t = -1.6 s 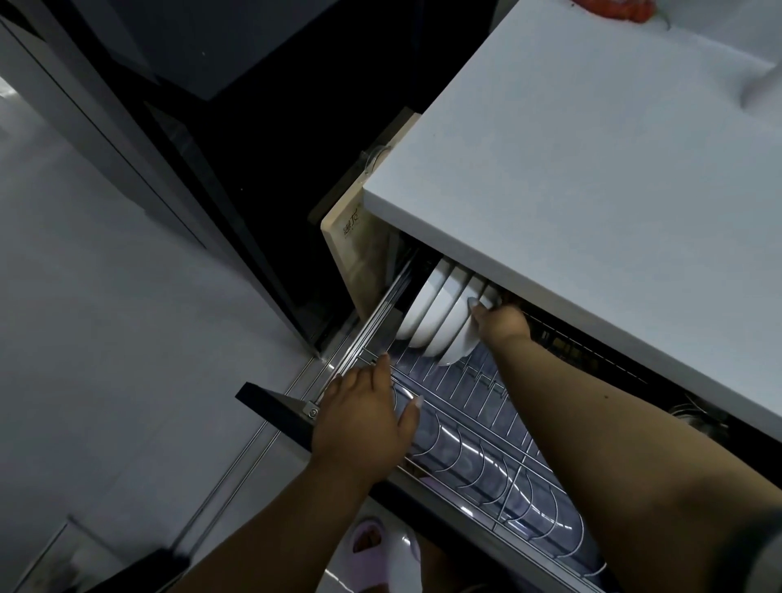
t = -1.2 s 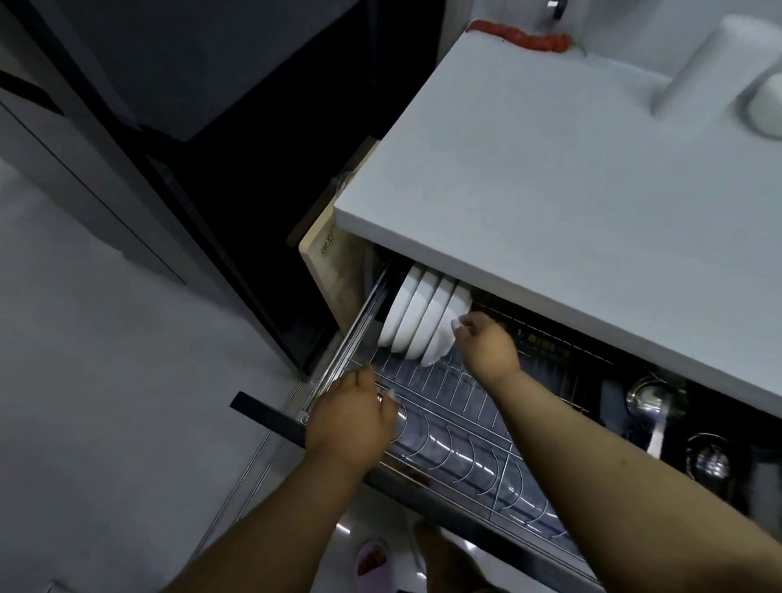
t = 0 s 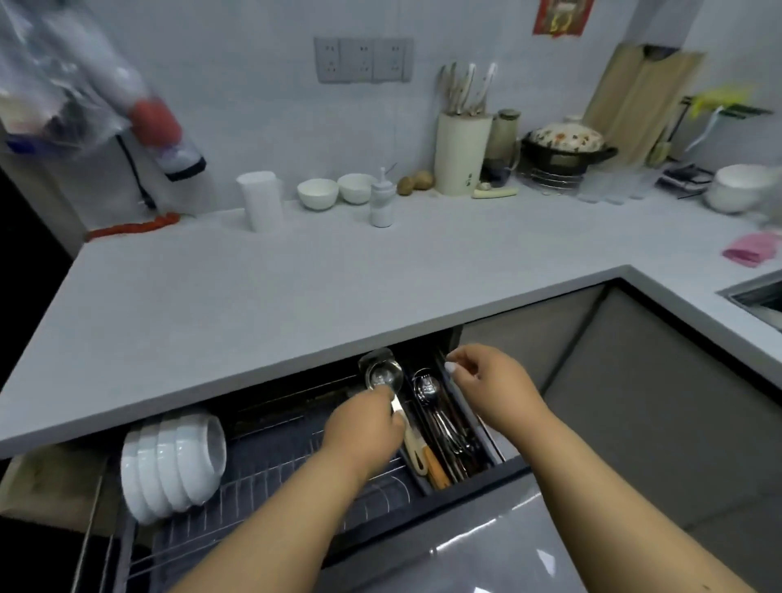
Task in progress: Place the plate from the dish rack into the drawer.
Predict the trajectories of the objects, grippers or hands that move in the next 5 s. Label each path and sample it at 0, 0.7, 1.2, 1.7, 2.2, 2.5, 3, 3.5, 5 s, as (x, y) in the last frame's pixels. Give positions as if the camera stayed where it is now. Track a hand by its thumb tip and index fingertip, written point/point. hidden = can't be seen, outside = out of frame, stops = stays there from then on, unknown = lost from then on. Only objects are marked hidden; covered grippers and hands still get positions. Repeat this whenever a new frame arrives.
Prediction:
white ceramic plate: hidden outside outside outside outside outside outside outside (448, 369)
left hand: (400, 403)/(392, 398) (729, 381)/(705, 371) outside outside/(762, 297) outside/(765, 301) outside/(765, 302) outside outside (385, 387)/(388, 406)
right hand: (447, 359)/(446, 356) outside outside outside outside outside outside outside (490, 322)/(472, 326)

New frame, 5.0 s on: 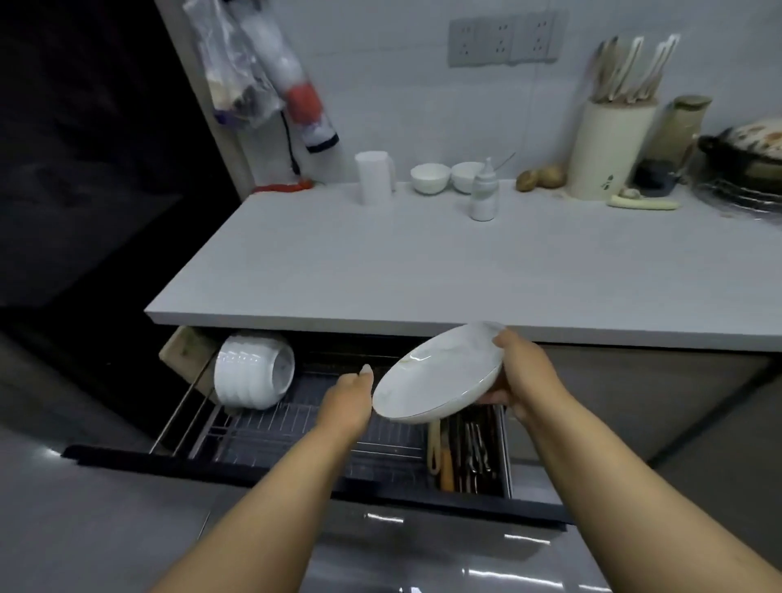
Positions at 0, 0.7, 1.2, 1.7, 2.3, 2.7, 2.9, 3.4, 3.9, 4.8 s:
white ceramic plate: (440, 373) (308, 395) (294, 388) (293, 380) (290, 383) (287, 386) (287, 385) (284, 375) stops
left hand: (364, 365)/(371, 385) (210, 394)/(201, 394) (208, 397)/(188, 386) (206, 401)/(191, 391) (208, 405)/(189, 391) (209, 406)/(184, 389) (209, 407)/(185, 390) (206, 409)/(195, 398) (221, 429)/(217, 420) (462, 377)/(457, 363)
right hand: (496, 340)/(481, 339) (316, 361)/(317, 369) (283, 356)/(304, 356) (272, 349)/(300, 352) (262, 347)/(284, 359) (258, 345)/(283, 357) (260, 348)/(284, 360) (249, 355)/(266, 354) (271, 354)/(282, 349) (555, 346)/(557, 354)

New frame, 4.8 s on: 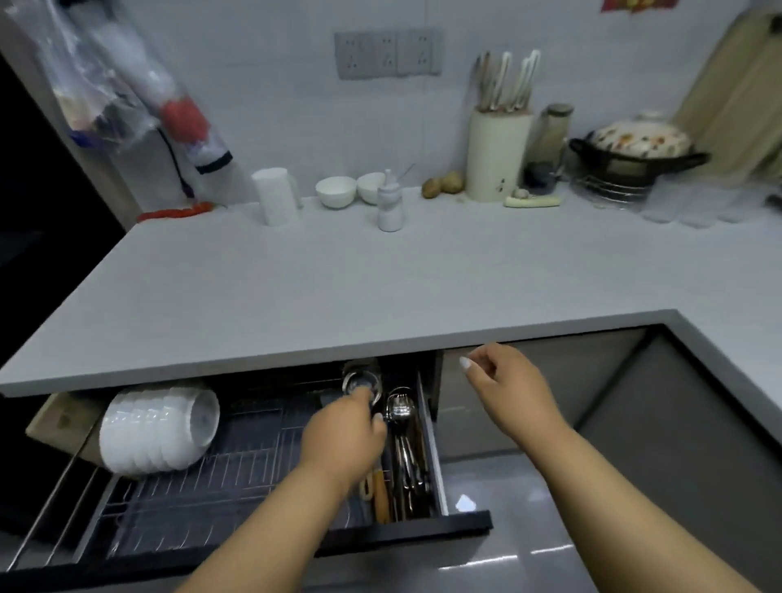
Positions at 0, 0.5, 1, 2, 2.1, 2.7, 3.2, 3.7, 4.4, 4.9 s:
white ceramic plate: hidden outside outside outside outside outside outside (675, 321) (359, 383) (250, 454)
left hand: (378, 403)/(374, 387) (673, 371)/(654, 357) outside outside outside outside outside (599, 314)/(617, 318) (284, 404)/(315, 418) (104, 495)/(110, 528)
right hand: (463, 358)/(467, 364) outside outside outside outside outside outside outside/(763, 304) (404, 339)/(396, 339) (273, 407)/(281, 392)

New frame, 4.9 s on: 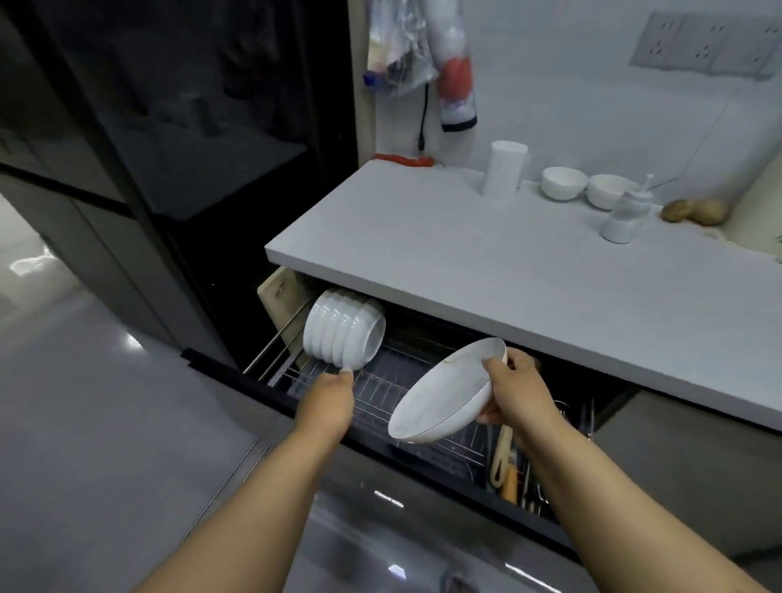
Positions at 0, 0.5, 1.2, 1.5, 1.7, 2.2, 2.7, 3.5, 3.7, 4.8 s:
white ceramic plate: (447, 391) (396, 371) (379, 343) (375, 341) (373, 343) (364, 345) (364, 345) (370, 334) (370, 334) hidden
left hand: (345, 365)/(347, 391) (308, 356)/(298, 364) (332, 363)/(313, 344) (332, 367)/(314, 346) (333, 369)/(313, 347) (333, 369)/(314, 345) (332, 369)/(313, 345) (351, 373)/(340, 353) (375, 376)/(364, 356) outside
right hand: (487, 362)/(489, 352) (417, 346)/(427, 337) (387, 321)/(402, 320) (387, 321)/(396, 328) (385, 319)/(392, 327) (365, 310)/(380, 328) (364, 310)/(382, 327) (394, 333)/(404, 331) (422, 336)/(429, 335) outside

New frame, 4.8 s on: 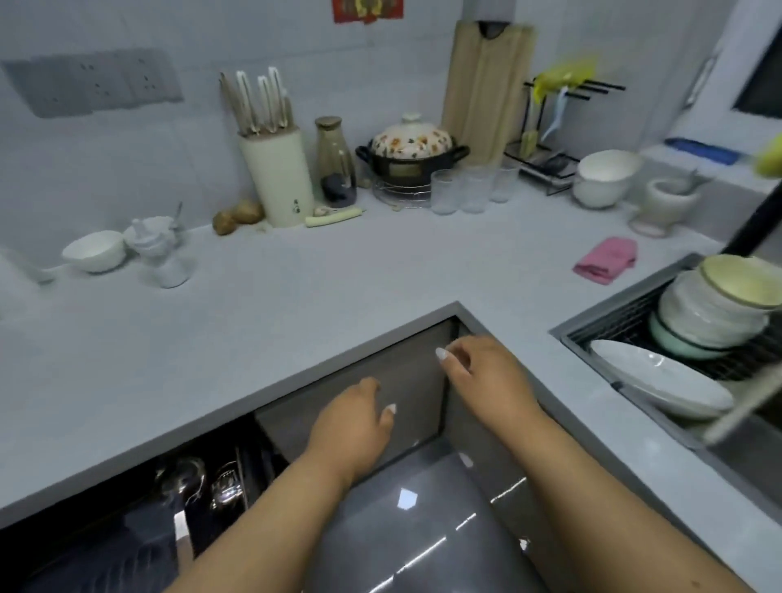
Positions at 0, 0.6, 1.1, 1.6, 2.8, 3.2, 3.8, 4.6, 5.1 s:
white ceramic plate: (661, 374) (661, 374) (662, 370) (663, 370) (647, 350) (634, 334) (467, 308) (30, 566) outside
left hand: (394, 396)/(379, 377) (601, 385)/(578, 346) (608, 396)/(580, 351) (607, 397)/(579, 352) (610, 364)/(579, 337) (625, 314)/(630, 322) (410, 326)/(429, 322) outside outside
right hand: (440, 347)/(445, 353) (649, 372)/(660, 371) (644, 388)/(657, 406) (649, 387)/(652, 396) (682, 340)/(685, 350) (672, 312)/(678, 328) (534, 266)/(542, 256) (53, 500)/(74, 446) outside

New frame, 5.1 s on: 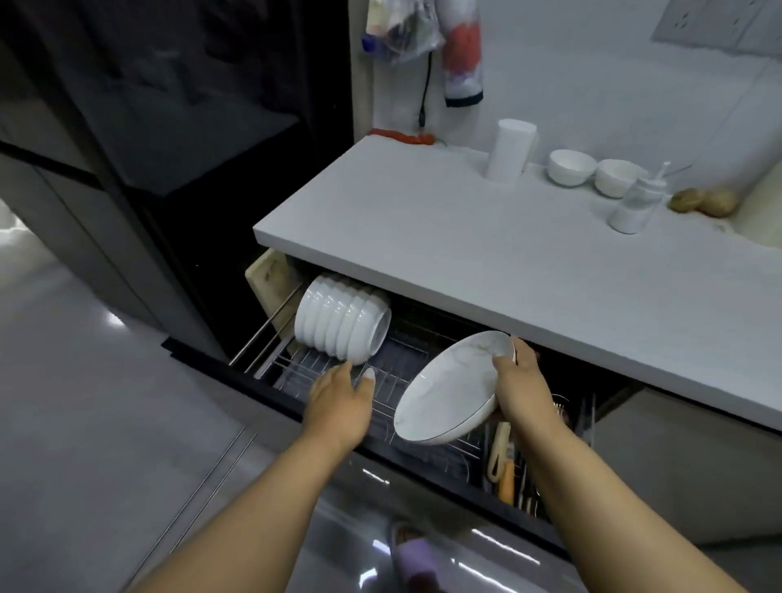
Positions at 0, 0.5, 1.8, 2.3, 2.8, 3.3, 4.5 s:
white ceramic plate: (453, 388) (396, 364) (375, 344) (374, 341) (377, 331) (377, 331) hidden
left hand: (368, 368)/(349, 357) (341, 352)/(322, 332) (341, 362)/(324, 351) (338, 361)/(322, 352) (336, 361)/(326, 353) (388, 368)/(381, 359) outside
right hand: (498, 355)/(503, 332) (411, 330)/(428, 320) (368, 300)/(391, 310) (365, 309)/(392, 308) (373, 337)/(383, 335) (448, 333)/(456, 318) outside

